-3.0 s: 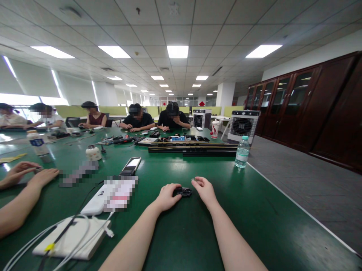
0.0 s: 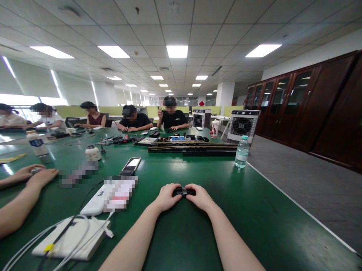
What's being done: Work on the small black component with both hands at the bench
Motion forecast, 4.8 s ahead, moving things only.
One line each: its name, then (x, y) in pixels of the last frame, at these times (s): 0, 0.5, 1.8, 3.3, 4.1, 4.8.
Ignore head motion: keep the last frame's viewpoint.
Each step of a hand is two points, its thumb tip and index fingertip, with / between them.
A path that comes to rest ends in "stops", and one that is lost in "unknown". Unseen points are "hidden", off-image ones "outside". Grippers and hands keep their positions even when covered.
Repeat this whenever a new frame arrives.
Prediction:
right hand: (188, 197)/(184, 188) (186, 197)/(184, 189) (187, 190)/(186, 186) (193, 183)/(194, 184) (190, 183)/(192, 180) (187, 192)/(183, 192)

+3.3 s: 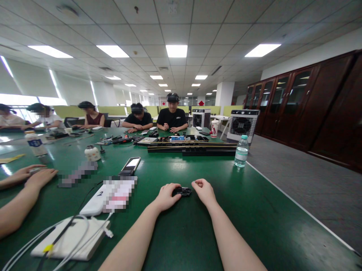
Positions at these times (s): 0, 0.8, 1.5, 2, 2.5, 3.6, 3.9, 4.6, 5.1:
right hand: (193, 182)/(194, 184) (190, 183)/(191, 180) (187, 192)/(183, 191) (188, 188)/(184, 189) (184, 195)/(183, 191) (184, 196)/(182, 192) (187, 197)/(183, 189) stops

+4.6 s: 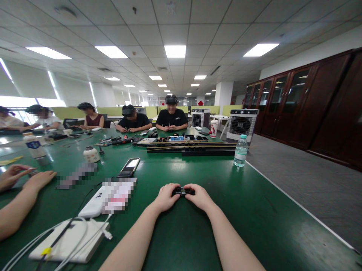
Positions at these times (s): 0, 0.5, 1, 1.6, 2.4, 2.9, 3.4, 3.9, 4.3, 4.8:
left hand: (178, 196)/(181, 187) (178, 195)/(181, 187) (177, 194)/(180, 185) (178, 189)/(178, 185) (175, 181)/(167, 191) (175, 182)/(170, 188) (180, 196)/(181, 187) (179, 196)/(181, 188) (179, 195)/(181, 187) (177, 194)/(179, 185)
right hand: (187, 196)/(183, 189) (187, 196)/(184, 188) (186, 196)/(183, 189) (187, 195)/(184, 188) (186, 195)/(183, 189) (186, 195)/(183, 189) (185, 194)/(182, 189) (185, 196)/(182, 192) (186, 189)/(185, 186) (189, 185)/(189, 182)

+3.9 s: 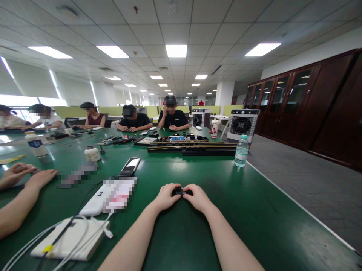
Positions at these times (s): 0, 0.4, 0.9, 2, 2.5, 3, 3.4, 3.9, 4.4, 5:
right hand: (185, 196)/(183, 192) (186, 189)/(185, 185) (189, 184)/(189, 182) (186, 186)/(186, 182) (184, 193)/(181, 190) (184, 192)/(180, 189) (183, 195)/(180, 191) (187, 196)/(183, 187) stops

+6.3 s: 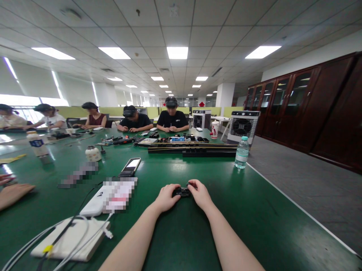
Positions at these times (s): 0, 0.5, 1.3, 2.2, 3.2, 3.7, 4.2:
right hand: (189, 186)/(187, 183) (193, 182)/(192, 179) (197, 181)/(196, 176) (197, 180)/(197, 177) (184, 191)/(181, 189) (184, 194)/(181, 193) (191, 195)/(185, 186)

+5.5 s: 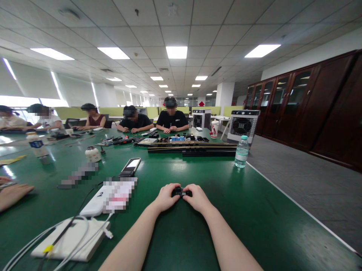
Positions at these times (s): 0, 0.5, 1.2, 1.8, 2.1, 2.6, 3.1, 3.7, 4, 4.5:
right hand: (185, 197)/(182, 192) (185, 193)/(183, 190) (191, 184)/(191, 181) (195, 181)/(195, 178) (195, 181)/(196, 178) (197, 177)/(196, 178) (189, 181)/(188, 178) (185, 196)/(181, 192) (186, 196)/(181, 188) (187, 196)/(183, 188)

